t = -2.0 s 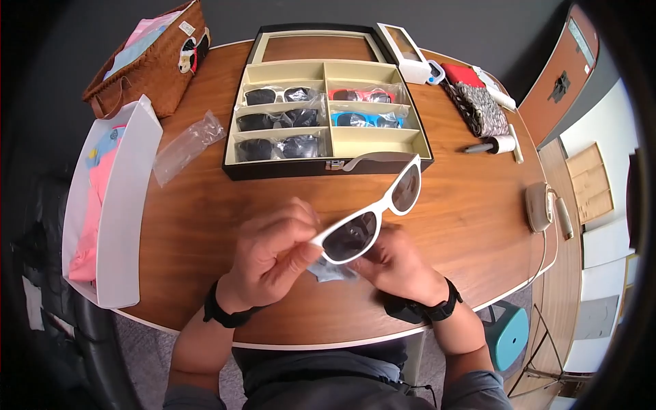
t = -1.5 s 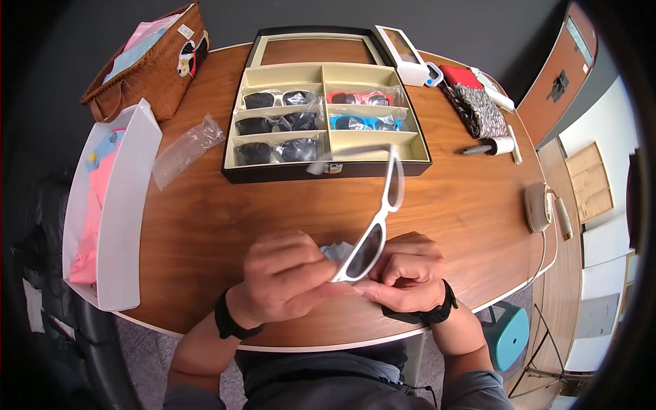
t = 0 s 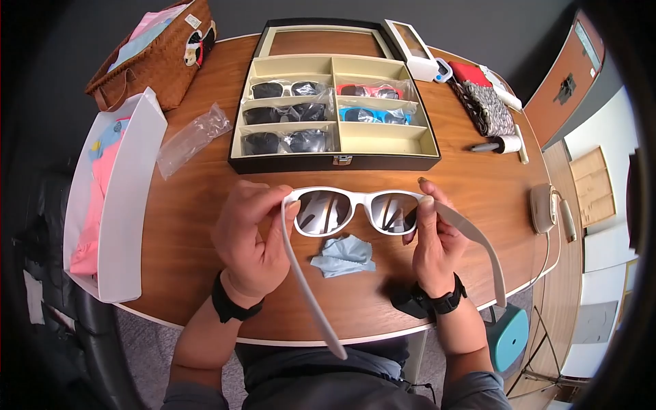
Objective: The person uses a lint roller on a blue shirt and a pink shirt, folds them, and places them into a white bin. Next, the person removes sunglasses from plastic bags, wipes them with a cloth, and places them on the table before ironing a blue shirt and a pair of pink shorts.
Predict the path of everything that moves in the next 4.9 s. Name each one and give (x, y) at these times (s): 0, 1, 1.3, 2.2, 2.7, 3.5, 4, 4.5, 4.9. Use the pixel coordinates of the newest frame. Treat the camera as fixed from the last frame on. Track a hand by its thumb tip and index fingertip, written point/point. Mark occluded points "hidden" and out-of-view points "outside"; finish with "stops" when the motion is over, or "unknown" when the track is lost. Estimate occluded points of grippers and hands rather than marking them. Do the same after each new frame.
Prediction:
white-framed sunglasses: (361, 202) (360, 204) (361, 205) (364, 212) (357, 221) (341, 215) (347, 214) (382, 211) (369, 211)
left hand: (292, 202)/(285, 187) (291, 205)/(276, 192) (292, 209)/(278, 196) (299, 203)/(303, 172) (332, 222)/(340, 192) (285, 180)/(314, 188) (302, 201)/(329, 179) (342, 240)/(352, 221) (316, 207)/(322, 217)
right hand: (422, 202)/(414, 183) (422, 211)/(419, 186) (422, 214)/(423, 186) (423, 213)/(416, 203) (418, 216)/(411, 191) (372, 245)/(384, 209) (357, 248)/(361, 231) (358, 244)/(351, 232) (419, 199)/(413, 175)

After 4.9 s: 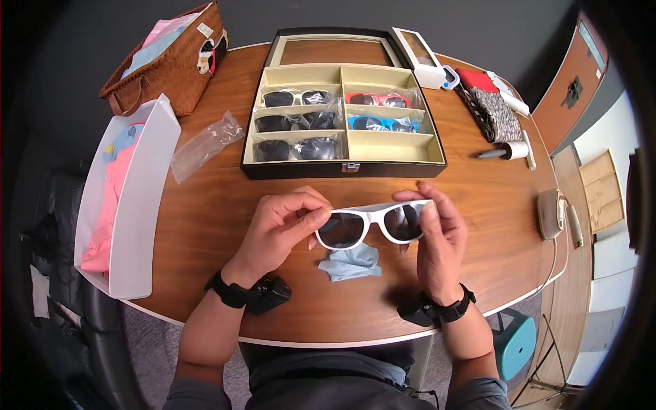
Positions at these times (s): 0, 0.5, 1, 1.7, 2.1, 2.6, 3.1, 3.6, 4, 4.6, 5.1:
white-framed sunglasses: (374, 216) (360, 218) (359, 219) (374, 211) (356, 228) (339, 245) (303, 239) (331, 163) (418, 149) (421, 153) (408, 153)
clear plastic sleeve: (206, 146) (206, 146) (216, 136) (243, 169) (286, 207) (285, 228) (305, 241) (339, 163) (420, 148) (423, 152) (408, 153)
left hand: (323, 212)/(329, 222) (303, 189)/(321, 201) (224, 140)/(216, 116) (244, 181)/(242, 133) (319, 230)/(330, 189) (334, 248)/(343, 211) (358, 286)/(370, 213) (327, 179)/(327, 154) (418, 152)/(414, 140) (424, 163)/(427, 156) (380, 278)/(389, 262)
right hand: (422, 205)/(418, 182) (404, 214)/(390, 203) (400, 214)/(387, 210) (422, 211)/(405, 205) (397, 223)/(387, 218) (364, 251)/(354, 232) (357, 251)/(364, 250) (393, 218)/(397, 222) (389, 226)/(393, 230) (391, 236)/(392, 237) (428, 210)/(420, 230)

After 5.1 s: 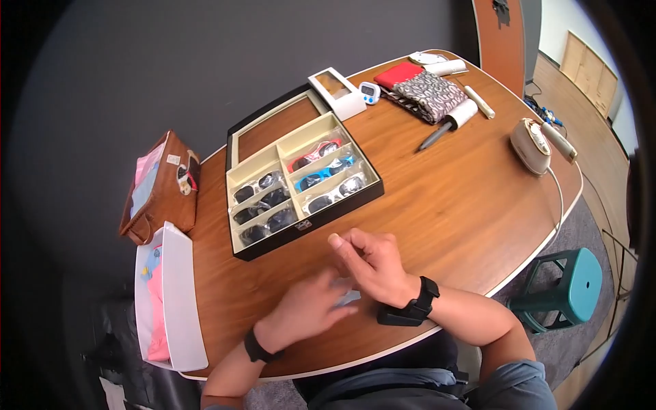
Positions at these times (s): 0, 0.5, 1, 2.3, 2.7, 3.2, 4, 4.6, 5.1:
small light blue cleaning cloth: (348, 297) (339, 288) (254, 169) (240, 131) stops
black sunglasses display case with glass lid: (286, 173) (286, 173) (286, 173) (290, 178) (289, 176) (289, 176) (292, 177) (287, 184) (256, 169)
left hand: (346, 301)/(351, 286) (328, 288)/(336, 287) (251, 168)/(251, 165) (228, 174)/(230, 171) (224, 163)/(216, 151) (218, 166)/(206, 150) (278, 249)/(263, 215) (332, 218)/(308, 169) (281, 208)/(262, 162)
right hand: (335, 240)/(347, 255) (336, 239)/(343, 252) (334, 240)/(351, 256) (330, 244)/(341, 253) (332, 243)/(342, 252) (330, 242)/(341, 253) (325, 256)/(343, 267) (328, 251)/(344, 263) (324, 261)/(340, 272)

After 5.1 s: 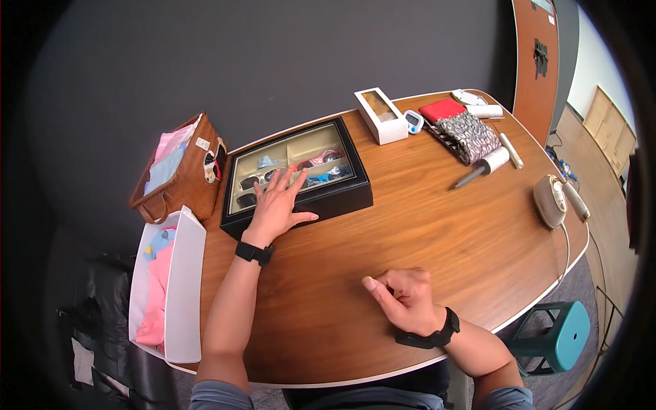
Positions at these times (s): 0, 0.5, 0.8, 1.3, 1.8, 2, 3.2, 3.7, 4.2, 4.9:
black sunglasses display case with glass lid: (294, 174) (304, 149) (308, 140) stops
left hand: (315, 219)/(305, 169) (323, 186)/(316, 139) (325, 172)/(319, 129) (322, 168)/(311, 137) (316, 246)/(306, 219) (301, 292)/(291, 266) (280, 272)/(294, 283) (275, 275)/(289, 286) (269, 275)/(286, 287) (275, 277)/(287, 292)
right hand: (366, 282)/(378, 294) (366, 279)/(376, 290) (366, 280)/(381, 293) (367, 275)/(379, 289) (372, 274)/(383, 291) (372, 275)/(383, 295) (364, 257)/(374, 279) (354, 236)/(363, 255) (357, 240)/(380, 261) (357, 240)/(379, 260)

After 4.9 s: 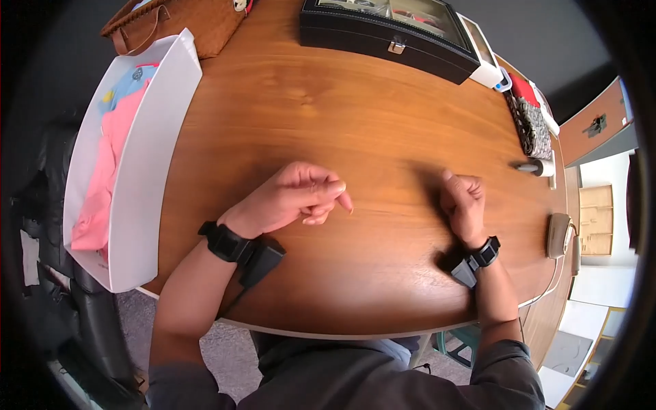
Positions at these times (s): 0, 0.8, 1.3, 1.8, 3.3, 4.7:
bundle of clothes with a light pink shirt: (106, 172) (106, 172) (106, 172) (106, 172) (72, 165) (259, 117)
left hand: (339, 184)/(345, 211) (343, 184)/(348, 210) (343, 185)/(349, 203) (120, 121)/(121, 137) (58, 167)/(63, 147) (308, 192)/(297, 129)

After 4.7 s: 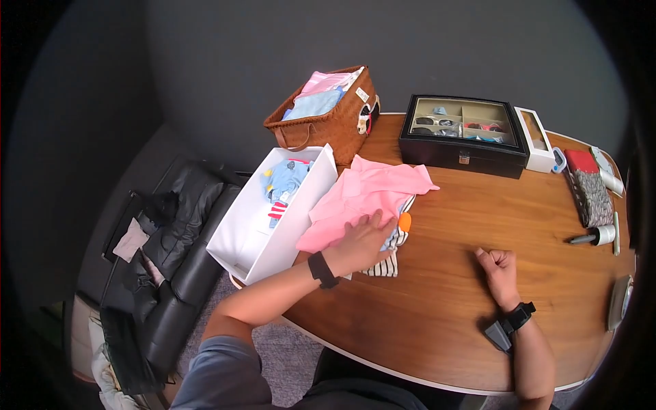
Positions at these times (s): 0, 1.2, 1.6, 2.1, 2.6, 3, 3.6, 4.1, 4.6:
bundle of clothes with a light pink shirt: (364, 205) (327, 211) stops
light blue printed shirt: (285, 179) (290, 173) (286, 168) (316, 134) (384, 218) (388, 218) (454, 216) (471, 217) (501, 213)
hot pink shorts with white stripes: (277, 211) (278, 203) (276, 195) (289, 195) (349, 237) (362, 205) stops
left hand: (392, 259)/(391, 219) (295, 186)/(286, 193) (277, 166)/(268, 162) (276, 123)/(274, 113) (349, 197)/(328, 176) (345, 184)/(341, 173) (437, 184)/(434, 184) (475, 244)/(480, 221) (441, 208)/(470, 185)

